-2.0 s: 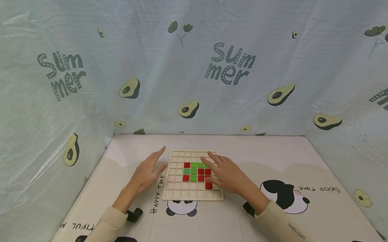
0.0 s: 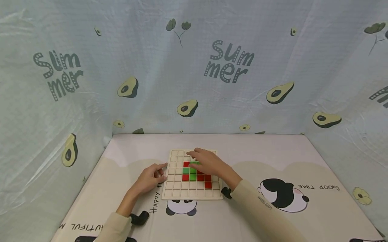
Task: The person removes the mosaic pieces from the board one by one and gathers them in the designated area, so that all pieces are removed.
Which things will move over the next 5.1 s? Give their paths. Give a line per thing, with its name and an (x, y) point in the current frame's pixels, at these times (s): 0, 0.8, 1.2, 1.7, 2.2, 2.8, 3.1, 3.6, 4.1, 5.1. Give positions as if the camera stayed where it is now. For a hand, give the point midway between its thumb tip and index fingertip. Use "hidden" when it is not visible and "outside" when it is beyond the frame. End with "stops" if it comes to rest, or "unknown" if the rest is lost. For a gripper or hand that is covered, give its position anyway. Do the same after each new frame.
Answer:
red square mosaic tile: (186, 164) (186, 164) (186, 164) (186, 164) (186, 164) (187, 164) (188, 162) (200, 158) (217, 153) (231, 154)
right hand: (185, 160) (182, 161) (183, 163) (183, 164) (183, 163) (183, 161) (185, 160) (197, 155) (216, 151) (230, 151)

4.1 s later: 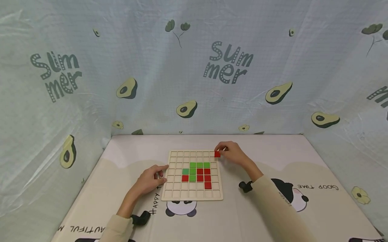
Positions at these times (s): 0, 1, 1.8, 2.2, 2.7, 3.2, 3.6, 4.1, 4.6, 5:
red square mosaic tile: (217, 154) (231, 155) stops
right hand: (215, 152) (229, 151) (227, 154) (227, 154) (227, 155) (227, 154) (226, 152) (214, 153) (199, 158) (190, 161)

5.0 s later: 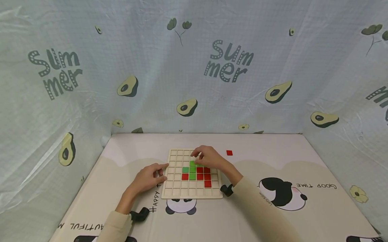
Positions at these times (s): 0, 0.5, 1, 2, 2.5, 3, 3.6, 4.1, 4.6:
mint green square mosaic tile: (186, 170) (186, 170) (186, 170) (185, 170) (185, 170) (187, 168) (198, 163) (209, 160) (222, 154)
right hand: (191, 159) (183, 165) (182, 170) (182, 168) (182, 167) (183, 165) (194, 160) (206, 157) (219, 152)

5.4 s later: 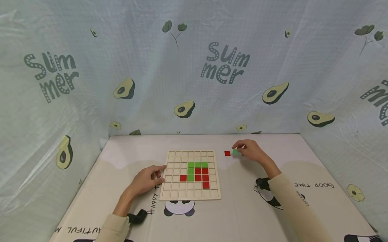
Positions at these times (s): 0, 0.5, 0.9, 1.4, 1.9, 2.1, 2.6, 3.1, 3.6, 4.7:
right hand: (233, 149) (235, 151) (235, 151) (234, 153) (234, 153) (234, 153) (234, 154) (234, 153) (236, 152) (213, 152)

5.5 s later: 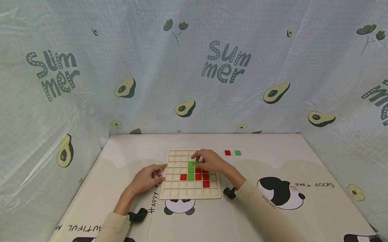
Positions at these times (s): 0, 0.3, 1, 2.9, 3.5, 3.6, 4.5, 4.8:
red square mosaic tile: (184, 177) (184, 177) (184, 177) (183, 177) (183, 177) (183, 177) (198, 167) (208, 163)
right hand: (191, 162) (185, 167) (179, 176) (180, 175) (180, 175) (179, 175) (195, 164) (205, 161)

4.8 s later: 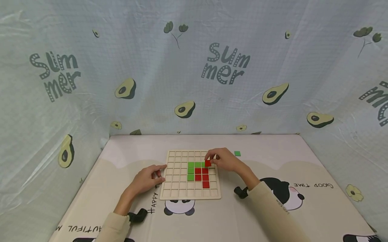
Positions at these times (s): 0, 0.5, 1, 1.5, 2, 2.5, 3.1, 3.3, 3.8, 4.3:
red square mosaic tile: (208, 163) (222, 159) (233, 156) (240, 154) (248, 153) stops
right hand: (205, 161) (220, 158) (231, 154) (239, 152) (246, 151) (248, 151) (247, 152) stops

